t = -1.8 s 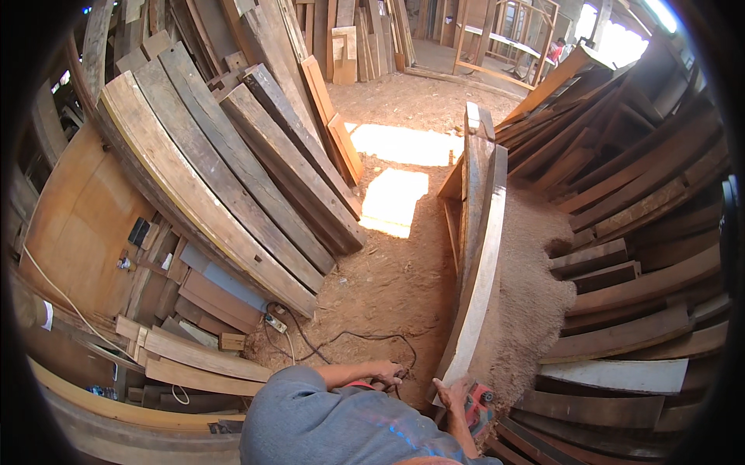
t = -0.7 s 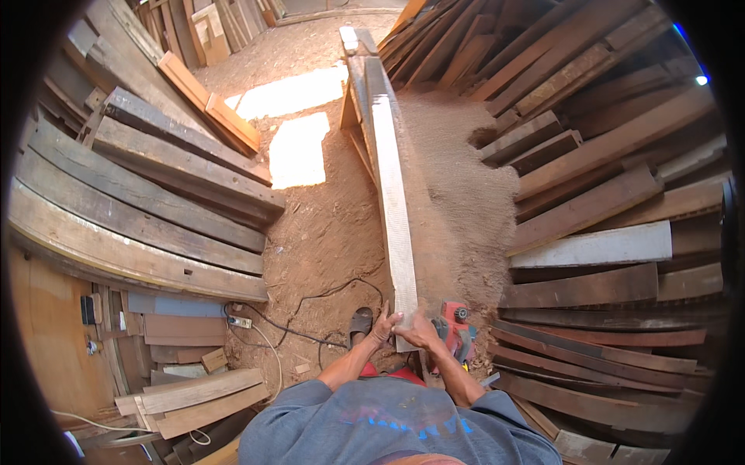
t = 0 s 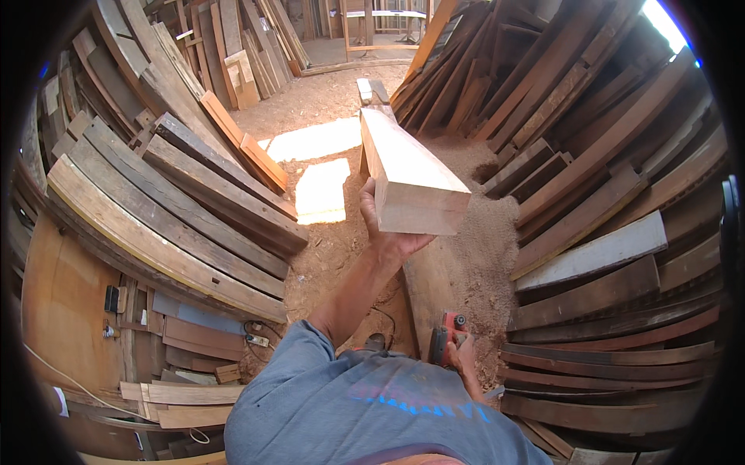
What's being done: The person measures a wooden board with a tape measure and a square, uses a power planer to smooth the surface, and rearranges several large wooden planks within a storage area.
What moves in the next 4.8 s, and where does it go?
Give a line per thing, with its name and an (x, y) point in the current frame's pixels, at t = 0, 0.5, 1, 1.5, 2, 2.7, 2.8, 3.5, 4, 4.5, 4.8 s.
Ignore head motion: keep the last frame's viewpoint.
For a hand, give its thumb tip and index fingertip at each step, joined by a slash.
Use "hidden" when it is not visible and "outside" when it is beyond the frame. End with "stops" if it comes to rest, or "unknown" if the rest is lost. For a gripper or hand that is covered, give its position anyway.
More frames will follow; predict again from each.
long partly planed wooden plank: (402, 163) (402, 153) (410, 191) (407, 213) (408, 182) stops
red and teal power planer: (448, 341) (449, 340) (449, 342) (462, 349) (441, 308) (406, 191) (402, 172) (419, 293) (403, 218) (419, 276) (425, 302)
left hand: (371, 181)/(419, 170) (378, 166)/(428, 155) (404, 229)/(430, 231) (408, 294)/(416, 295) (403, 342)/(402, 343) (380, 319)/(377, 318) (373, 307)/(370, 307) (369, 359)/(365, 356) (365, 340)/(360, 340) (365, 358)/(361, 355) (377, 353)/(369, 345)
right hand: (449, 343)/(465, 330) (451, 350)/(466, 339) (445, 353)/(451, 350) (462, 350)/(463, 345) (446, 312)/(439, 320) (406, 183)/(406, 197) (403, 162)/(402, 174) (421, 299)/(421, 303) (403, 208)/(402, 221) (419, 278)/(418, 283) (423, 312)/(425, 315)

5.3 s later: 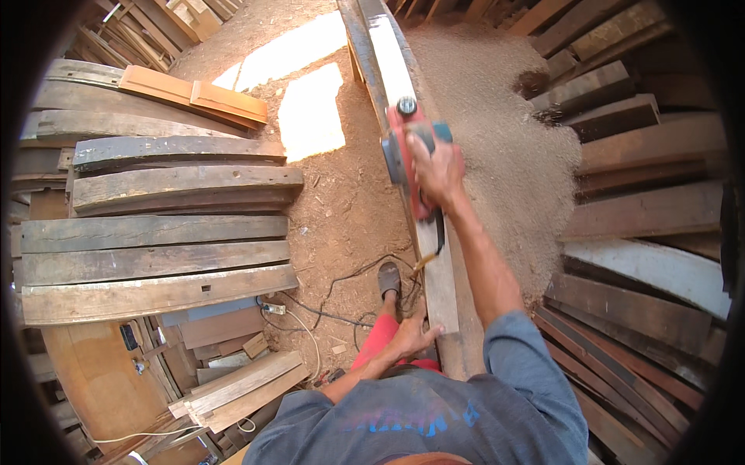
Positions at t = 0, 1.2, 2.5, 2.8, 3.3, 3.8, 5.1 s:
long partly planed wooden plank: (400, 87) (400, 87) (400, 87) (400, 87) (400, 87) (400, 87) (441, 187)
red and teal power planer: (413, 153) (459, 320) (443, 336) (444, 312) (400, 112) (397, 71) (475, 333)
left hand: (439, 326)/(420, 296) (394, 317)/(404, 323) (399, 311)/(423, 309) (394, 307)/(413, 308) (416, 223)/(414, 218) (431, 226)/(412, 219) (448, 281)/(412, 263)
right hand: (409, 135)/(412, 154) (450, 346)/(451, 336) (437, 363)/(440, 351) (436, 336)/(440, 326) (400, 99)/(401, 113) (395, 58)/(404, 74) (475, 339)/(479, 326)

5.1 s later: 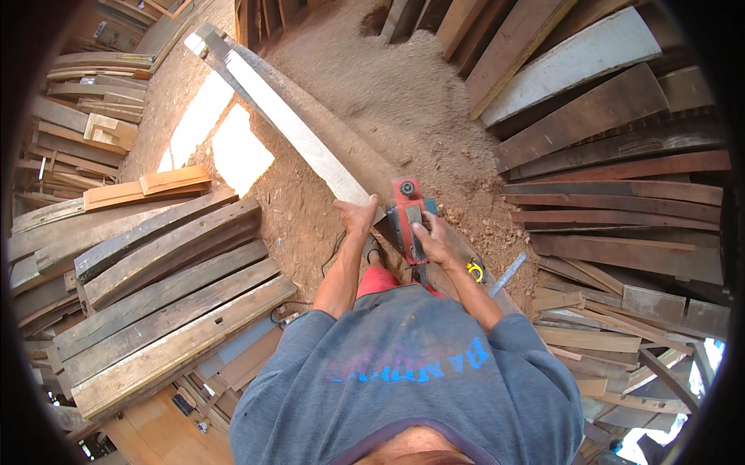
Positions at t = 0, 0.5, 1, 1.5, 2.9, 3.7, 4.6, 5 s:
long partly planed wooden plank: (298, 130) (261, 155) (150, 208) (111, 208) (106, 207) (117, 197) (126, 158) (139, 129)
yellow tape measure: (475, 271) (467, 267) (437, 189) (319, 230) (266, 204) (274, 204) (419, 246) (448, 254)
left hand: (373, 197)/(339, 202) (341, 219)/(336, 207) (275, 234)/(297, 218) (246, 251)/(275, 233) (243, 254)/(284, 233) (252, 248)/(288, 232) (171, 164)/(180, 123) (170, 145)/(188, 97)
right hand: (415, 224)/(420, 215) (464, 276)/(478, 251) (451, 171)/(437, 168) (326, 236)/(322, 216) (295, 209)/(297, 198) (307, 213)/(299, 201) (452, 227)/(464, 222) (457, 243)/(465, 236)

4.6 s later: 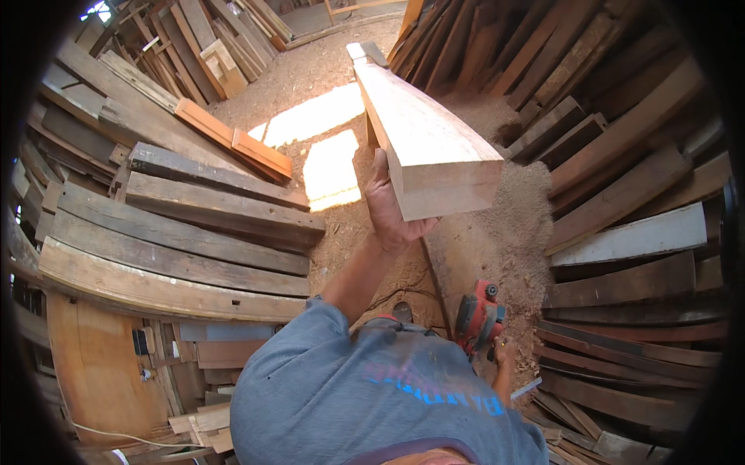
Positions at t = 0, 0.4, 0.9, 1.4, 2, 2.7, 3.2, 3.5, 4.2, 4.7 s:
long partly planed wooden plank: (417, 128) (427, 116) (435, 113) (439, 112) (433, 152) (389, 200) (386, 198) (390, 206) (448, 149) (463, 161)
yellow tape measure: (479, 340) (487, 358) stops
metal try square: (525, 388) (525, 388) (525, 388) (525, 388) (478, 339) (362, 219) (359, 226) (398, 198) (527, 369) (533, 365)
left hand: (378, 154)/(424, 135) (391, 139)/(442, 121) (406, 136)/(455, 117) (410, 131)/(458, 116) (408, 178)/(438, 164) (384, 286)/(402, 284) (383, 289)/(401, 289) (381, 282)/(405, 277) (419, 166)/(473, 148) (438, 179)/(475, 168)
right hand: (497, 337)/(506, 338) (493, 353)/(500, 350) (502, 370)/(510, 372) (502, 378)/(508, 382) (517, 388)/(517, 394) (415, 224)/(413, 220) (412, 227)/(408, 225) (442, 223)/(442, 221) (512, 371)/(512, 375) (506, 382)/(504, 388)

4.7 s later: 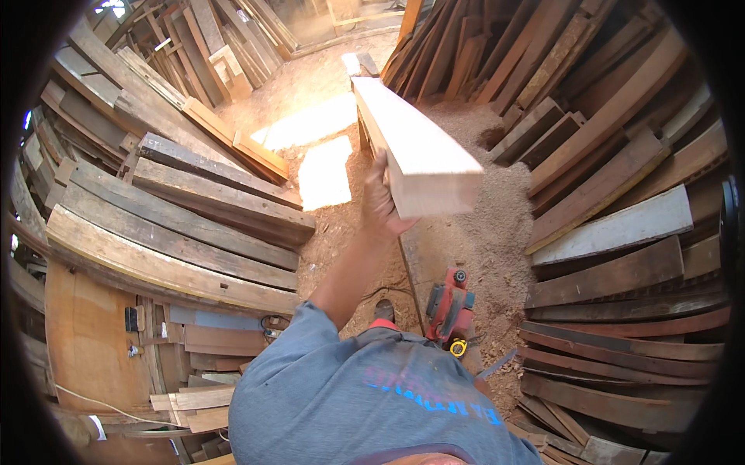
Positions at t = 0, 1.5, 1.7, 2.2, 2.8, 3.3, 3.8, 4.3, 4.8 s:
red and teal power planer: (451, 306) (435, 286) (427, 253) (414, 207) (413, 232) (430, 262) (422, 233) (408, 155) (427, 294)
left hand: (378, 149)/(416, 142) (398, 259)/(414, 264) (400, 261)/(414, 267) (399, 259)/(411, 258) (391, 257)/(409, 263) (391, 260)/(406, 266) (396, 264)/(413, 269) (404, 273)/(412, 276) (389, 261)/(405, 268)
right hand: (481, 377)/(480, 384) (436, 297)/(435, 305) (425, 252)/(428, 257) (414, 191)/(414, 204) (409, 223)/(412, 229) (429, 264)/(430, 274) (419, 230)/(422, 241) (408, 136)/(405, 141) (424, 306)/(428, 303)

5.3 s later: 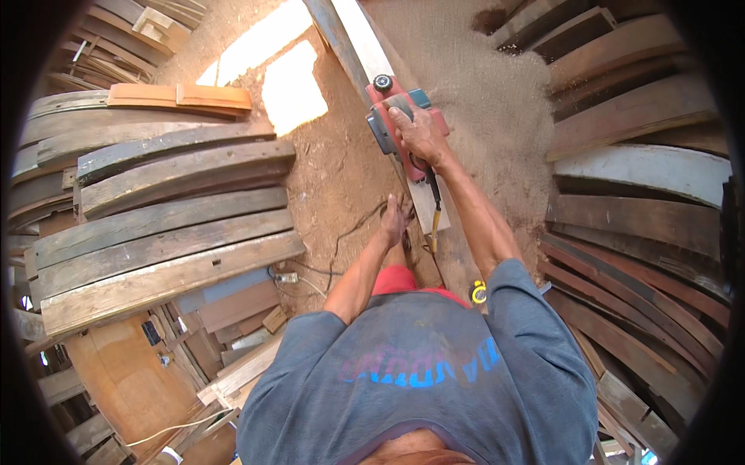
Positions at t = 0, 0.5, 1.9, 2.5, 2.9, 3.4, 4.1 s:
long partly planed wooden plank: (375, 64) (380, 89) (340, 0) (358, 86) (339, 87) (340, 52) (381, 60)
red and teal power planer: (402, 126) (492, 191) (456, 219) (459, 216) (457, 220) stops
left hand: (390, 194)/(405, 194) (445, 202)/(404, 187) (229, 80)/(349, 25) (417, 205)/(405, 189) (353, 235)/(324, 219) (263, 142)/(238, 129) (413, 120)/(415, 80)
right hand: (394, 114)/(399, 121) (496, 181)/(488, 184) (457, 210)/(457, 221) (451, 211)/(453, 220) (450, 219)/(453, 225) (483, 196)/(500, 185) (507, 132)/(518, 98)

